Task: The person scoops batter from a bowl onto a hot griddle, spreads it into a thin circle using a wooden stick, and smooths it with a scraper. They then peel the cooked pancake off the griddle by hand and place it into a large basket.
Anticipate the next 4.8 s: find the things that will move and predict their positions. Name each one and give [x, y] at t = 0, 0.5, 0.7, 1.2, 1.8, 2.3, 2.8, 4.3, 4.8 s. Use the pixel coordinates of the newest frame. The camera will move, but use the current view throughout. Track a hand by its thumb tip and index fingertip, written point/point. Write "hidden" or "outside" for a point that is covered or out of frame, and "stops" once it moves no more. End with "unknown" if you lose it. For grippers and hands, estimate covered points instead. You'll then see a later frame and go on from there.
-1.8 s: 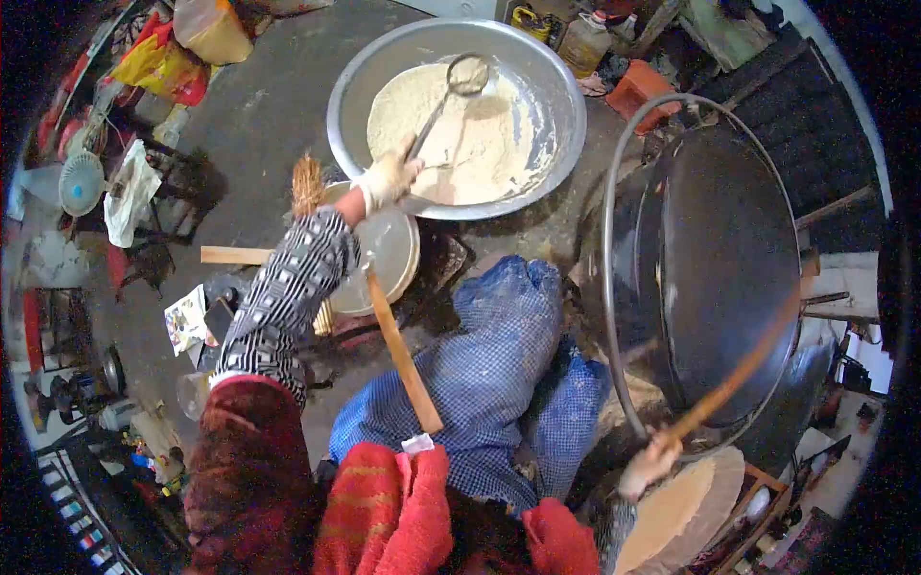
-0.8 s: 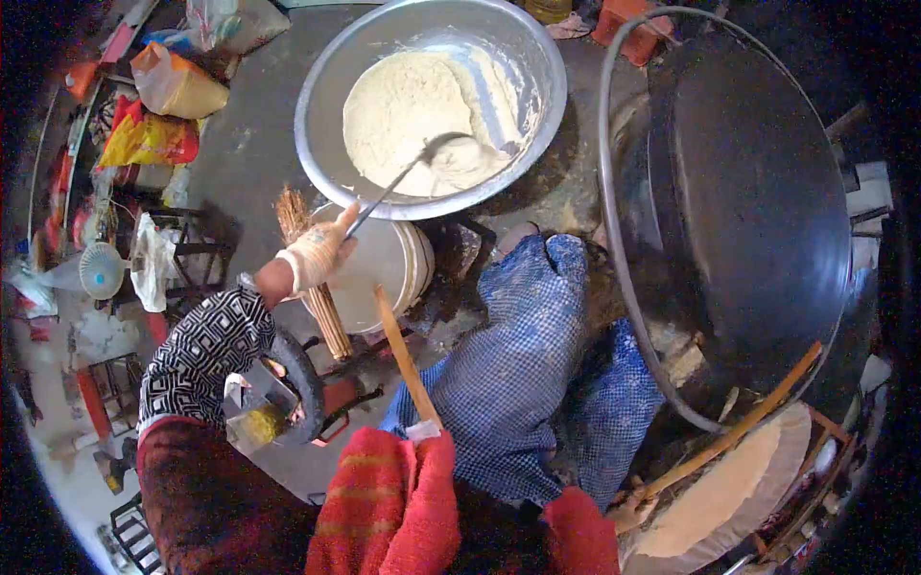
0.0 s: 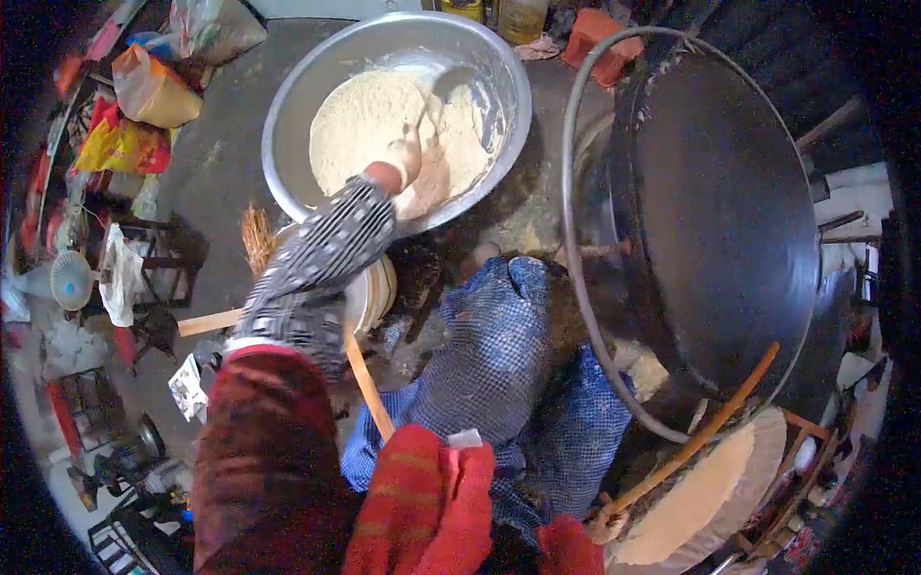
metal ladle with blue handle: [427, 109] [424, 195] [439, 130] [425, 212] [411, 251] [349, 279] [767, 372] [356, 247] [356, 247]
long flat wooden spreading stick: [701, 440] [711, 424] [712, 414] [715, 424] [676, 361] [806, 401] [792, 382] [735, 366] [743, 363]
left hand: [406, 157]/[408, 131] [398, 262]/[397, 245] [411, 178]/[413, 147] [423, 240]/[418, 241] [364, 299]/[359, 324] [310, 331]/[318, 366] [671, 421]/[722, 412] [620, 423]/[641, 391] [618, 416]/[638, 387]
right hand: [616, 503]/[615, 505] [618, 498]/[622, 495] [614, 501]/[615, 502] [616, 498]/[616, 498] [576, 475]/[577, 465] [732, 448]/[725, 444] [722, 415]/[715, 411] [703, 434]/[698, 442] [705, 428]/[704, 434]

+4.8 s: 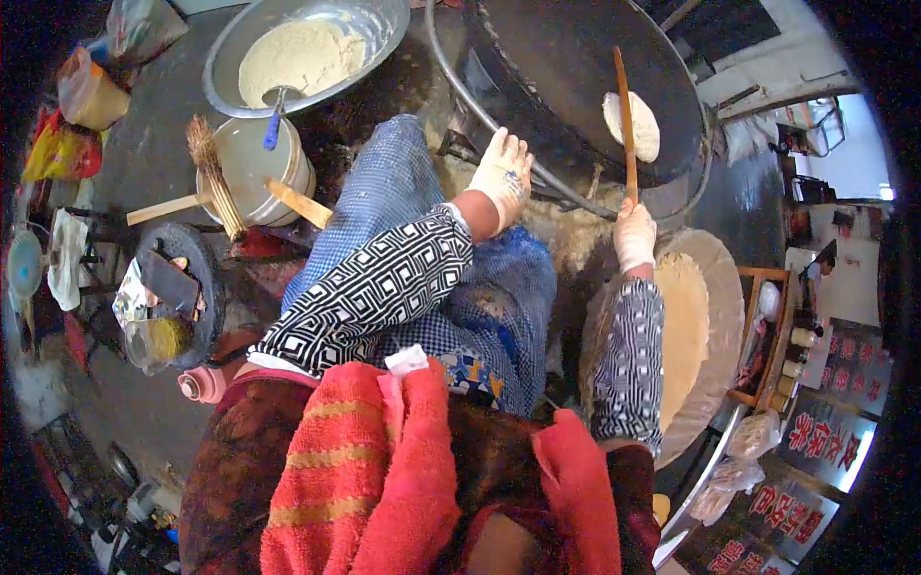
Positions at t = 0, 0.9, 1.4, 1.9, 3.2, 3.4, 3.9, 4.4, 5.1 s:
long flat wooden spreading stick: [627, 132] [599, 119] [628, 117] [630, 130] [621, 130] [609, 112] [636, 121] [629, 137] [647, 140]
left hand: [519, 178]/[528, 152] [490, 153]/[494, 121] [473, 119]/[472, 91] [516, 179]/[527, 150] [506, 158]/[510, 116] [506, 174]/[512, 140] [480, 154]/[485, 113] [508, 163]/[513, 125] [487, 161]/[493, 122]

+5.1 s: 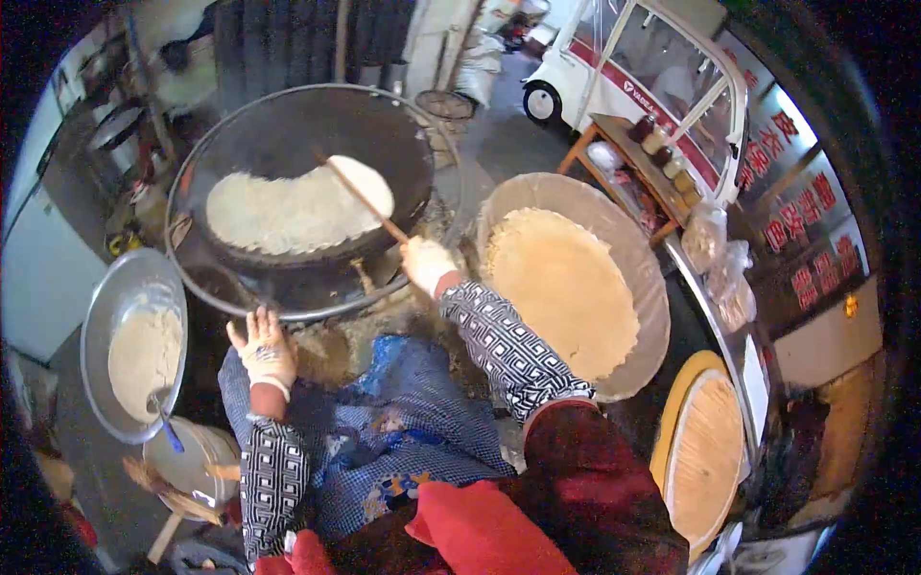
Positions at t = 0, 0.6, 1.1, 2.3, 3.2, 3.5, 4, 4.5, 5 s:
long flat wooden spreading stick: [367, 203] [336, 212] [360, 200] [364, 201] [377, 196] [335, 223] [349, 196] [370, 192] [353, 211]
round black rotating griddle with metal ring: [314, 175] [315, 177] [300, 186] [269, 220] [273, 221] [270, 214] [274, 195] [286, 186] [287, 184]
left hand: [289, 342]/[268, 313] [263, 333]/[243, 307] [302, 344]/[284, 313] [297, 339]/[286, 315] [251, 328]/[245, 311] [299, 328]/[283, 305] [298, 335]/[288, 314] [267, 334]/[252, 311] [307, 337]/[291, 312]
right hand: [403, 256]/[410, 254] [396, 266]/[401, 270] [404, 246]/[415, 249] [412, 246]/[427, 248] [421, 241]/[436, 244] [402, 271]/[414, 273] [401, 246]/[413, 249] [414, 243]/[426, 242] [416, 256]/[430, 258]

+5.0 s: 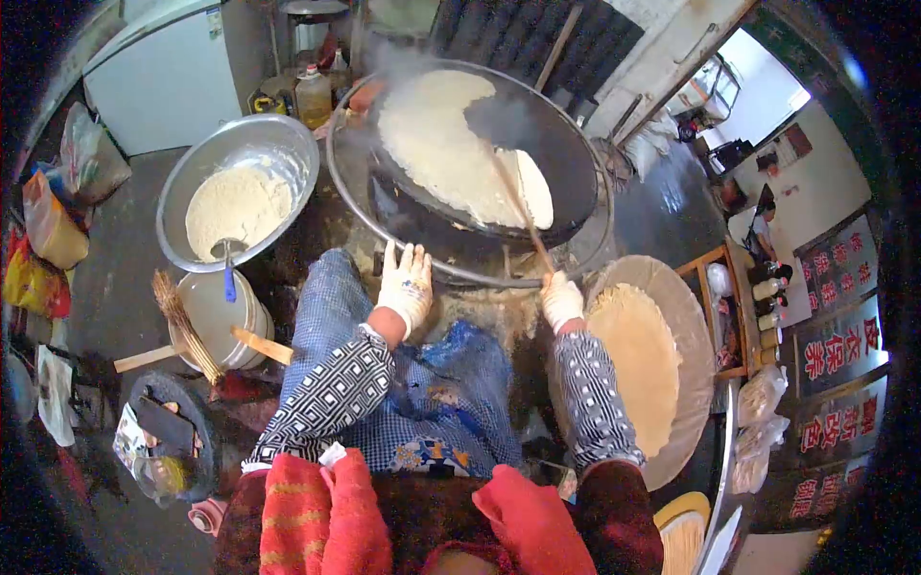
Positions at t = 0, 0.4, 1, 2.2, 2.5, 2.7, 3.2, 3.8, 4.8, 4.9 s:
long flat wooden spreading stick: [518, 206] [541, 203] [542, 207] [523, 201] [503, 205] [536, 203] [539, 209] [540, 206] [546, 209] [533, 202]
round black rotating griddle with metal ring: [486, 149] [478, 157] [467, 160] stops
left hand: [425, 283]/[424, 254] [408, 275]/[407, 245] [375, 239]/[371, 216] [384, 250]/[386, 230] [369, 233]/[365, 215] [371, 233]/[366, 201] [410, 272]/[414, 248] [379, 246]/[382, 227] [403, 267]/[406, 244] [398, 260]/[401, 240]

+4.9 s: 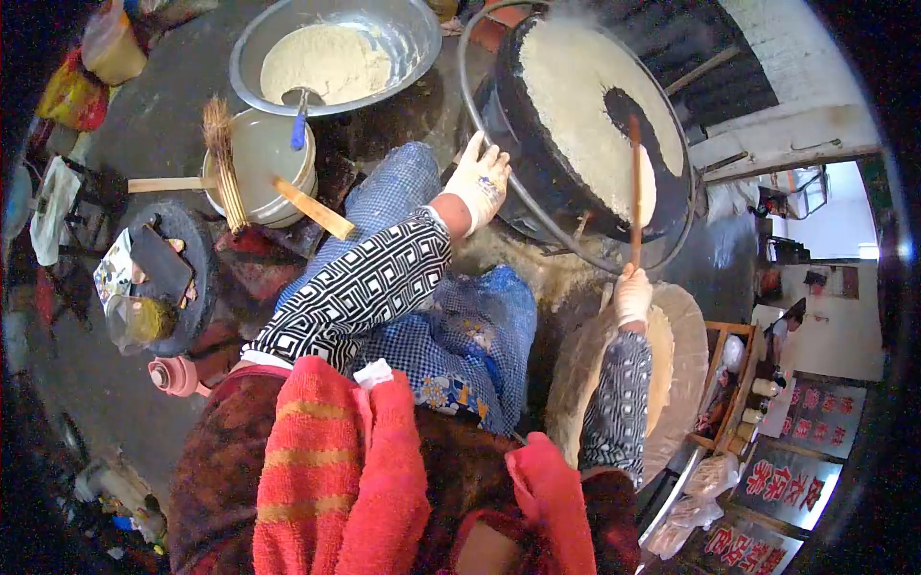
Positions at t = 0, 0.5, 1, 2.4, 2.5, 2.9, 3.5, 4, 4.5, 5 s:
long flat wooden spreading stick: [636, 194] [640, 208] [606, 182] [642, 203] [624, 200] [620, 196] [606, 173] [587, 202] [585, 165] [618, 180]
round black rotating griddle with metal ring: [602, 125] [600, 128] [598, 122] [632, 137] [632, 138] [627, 132] [621, 130] [611, 132] [611, 120] [606, 111]
left hand: [496, 182]/[506, 164] [475, 144]/[482, 129] [521, 222]/[531, 199] [515, 232]/[531, 203] [510, 218]/[527, 192] [489, 180]/[502, 156] [502, 206]/[517, 181] [522, 230]/[531, 197] [487, 172]/[495, 149] [467, 126]/[474, 98]
right hand: [626, 263]/[628, 276] [629, 267]/[629, 281] [610, 265]/[614, 275] [625, 261]/[621, 271] [617, 261]/[615, 268] [611, 264]/[609, 275] [601, 254]/[600, 265] [587, 294]/[591, 302] [599, 249]/[603, 258] [623, 253]/[627, 262]

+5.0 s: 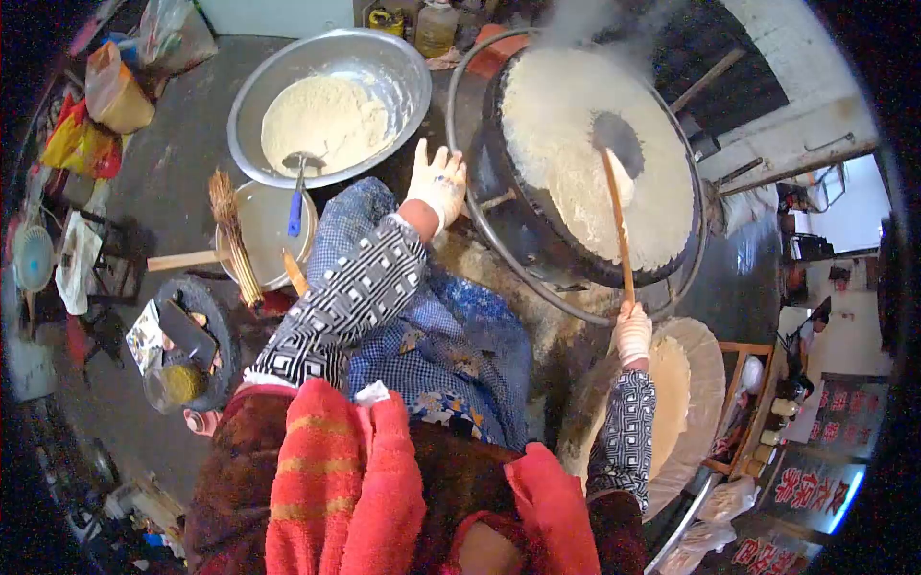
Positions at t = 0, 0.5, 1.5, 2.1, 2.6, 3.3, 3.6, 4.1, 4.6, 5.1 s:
long flat wooden spreading stick: [619, 224] [612, 209] [624, 217] [628, 214] [623, 221] [632, 232] [649, 215] [652, 251] [629, 206] [601, 207]
round black rotating griddle with metal ring: [597, 160] [584, 178] [597, 164] [603, 160] [626, 179] [610, 169] [616, 174] [620, 170] [641, 172] [616, 168]
left hand: [454, 192]/[460, 161] [483, 249]/[492, 223] [494, 262]/[504, 233] [458, 202]/[466, 180] [517, 288]/[536, 266] [453, 196]/[451, 191] [453, 170]/[451, 167] [469, 230]/[470, 224] [540, 310]/[562, 284] [455, 149]/[464, 122]
right hand: [624, 301]/[629, 308] [619, 296]/[626, 306] [622, 300]/[625, 311] [629, 293]/[634, 304] [622, 292]/[625, 297] [635, 299]/[637, 305] [645, 276]/[639, 294] [643, 291]/[641, 280] [618, 263]/[619, 250] [576, 265]/[576, 251]

